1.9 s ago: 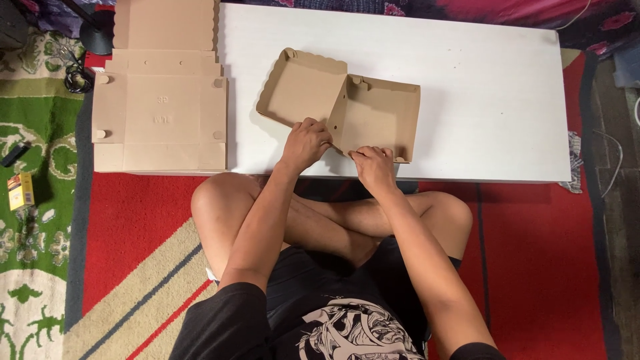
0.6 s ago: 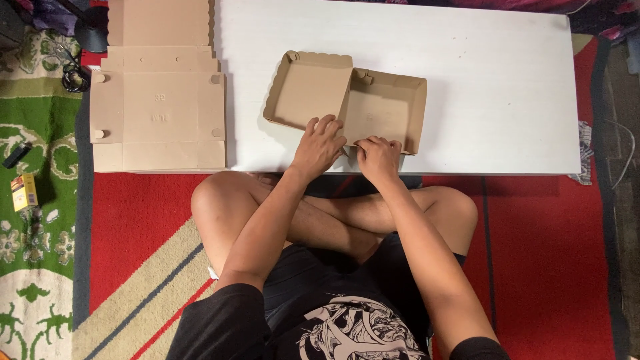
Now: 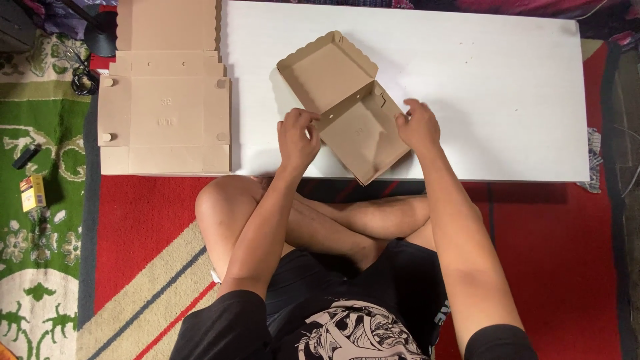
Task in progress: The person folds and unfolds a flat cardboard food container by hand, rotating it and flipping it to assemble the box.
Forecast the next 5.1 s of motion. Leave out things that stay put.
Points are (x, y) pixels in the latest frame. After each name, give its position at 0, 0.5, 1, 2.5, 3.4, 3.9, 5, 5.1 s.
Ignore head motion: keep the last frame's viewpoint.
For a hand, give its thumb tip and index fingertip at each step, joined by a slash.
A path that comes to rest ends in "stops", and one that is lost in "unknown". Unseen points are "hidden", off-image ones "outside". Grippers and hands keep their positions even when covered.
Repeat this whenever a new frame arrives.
brown cardboard food box with raised sides and hinged lid: (346, 106) (330, 125) (335, 129) (347, 127) (340, 126) (340, 123) stops
left hand: (310, 127)/(321, 120) (371, 133)/(361, 142) (367, 141)/(363, 142) (356, 135)/(351, 140) (302, 131)/(299, 117) (300, 134)/(308, 108) (304, 133)/(307, 121) (304, 131)/(305, 122)
right hand: (401, 117)/(405, 104) (364, 167)/(367, 162) (375, 153)/(375, 149) (390, 142)/(391, 139) (373, 161)/(375, 146) (376, 144)/(385, 128) (371, 121)/(367, 123) (373, 122)/(369, 123)

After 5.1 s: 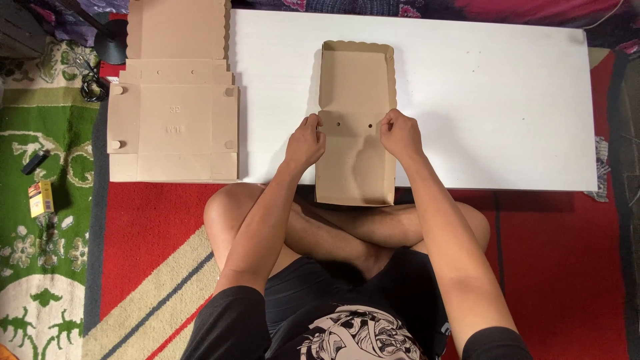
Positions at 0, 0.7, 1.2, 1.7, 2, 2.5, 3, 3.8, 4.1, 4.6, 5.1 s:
brown cardboard food box with raised sides and hinged lid: (356, 123) (360, 128) (356, 140) stops
left hand: (318, 136)/(319, 126) (314, 133)/(320, 116) (386, 153)/(380, 158) (389, 156)/(383, 162) (386, 155)/(383, 156) (386, 158)/(383, 161) (383, 157)/(379, 160) (378, 157)/(379, 158) (385, 160)/(383, 160) (378, 160)/(371, 164) (396, 171)/(383, 161)
right hand: (388, 125)/(384, 127) (395, 136)/(393, 123) (390, 154)/(396, 144) (389, 166)/(404, 141) (388, 167)/(388, 170) (388, 163)/(386, 170) (385, 163)/(384, 167) (384, 166)/(383, 169) (391, 159)/(386, 166) stops

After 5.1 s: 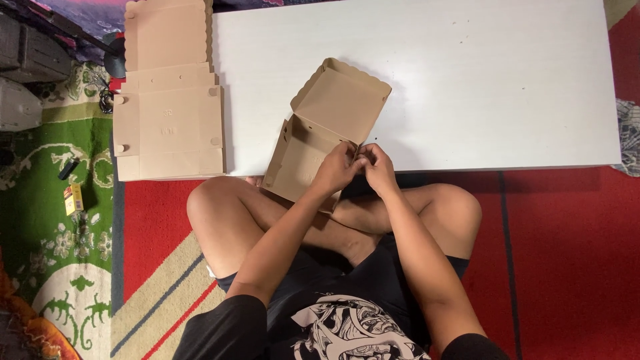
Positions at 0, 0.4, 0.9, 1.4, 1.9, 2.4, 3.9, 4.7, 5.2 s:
brown cardboard food box with raised sides and hinged lid: (327, 134) (326, 112) (334, 106) (342, 109) (354, 105) (359, 97) (377, 106) (374, 105) (372, 104)
left hand: (363, 161)/(353, 153) (341, 147)/(340, 141) (343, 149)/(340, 141) (347, 150)/(346, 146) (302, 107)/(302, 102) (330, 143)/(323, 150) (336, 120)/(340, 121) (334, 119)/(333, 117) (330, 132)/(331, 116)
right hand: (362, 155)/(359, 153) (367, 157)/(359, 152) (354, 155)/(351, 136) (359, 149)/(357, 149) (386, 135)/(384, 113) (394, 135)/(407, 106) (349, 120)/(349, 117) (346, 121)/(347, 120) (350, 155)/(349, 145)

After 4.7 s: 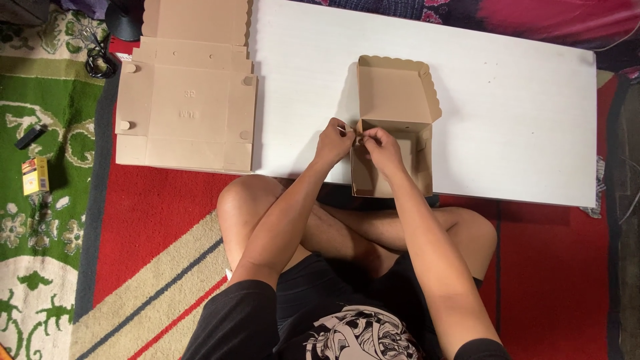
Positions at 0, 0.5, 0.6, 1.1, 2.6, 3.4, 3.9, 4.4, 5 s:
brown cardboard food box with raised sides and hinged lid: (394, 127) (395, 127) (395, 128) (397, 131) (396, 135) (393, 136) (383, 132) (359, 132) (370, 108)
left hand: (349, 133)/(345, 130) (346, 147)/(346, 130) (350, 146)/(350, 129) (351, 145)/(348, 151) (352, 138)/(353, 142) (363, 140)/(354, 150) (344, 132)/(339, 138) (318, 131)/(316, 134) (321, 113)/(316, 112)
right hand: (365, 138)/(363, 137) (368, 175)/(364, 163) (366, 175)/(363, 162) (366, 129)/(365, 133) (365, 140)/(364, 139) (360, 139)/(358, 142) (358, 168)/(352, 160) (388, 191)/(403, 168) (402, 149)/(415, 122)

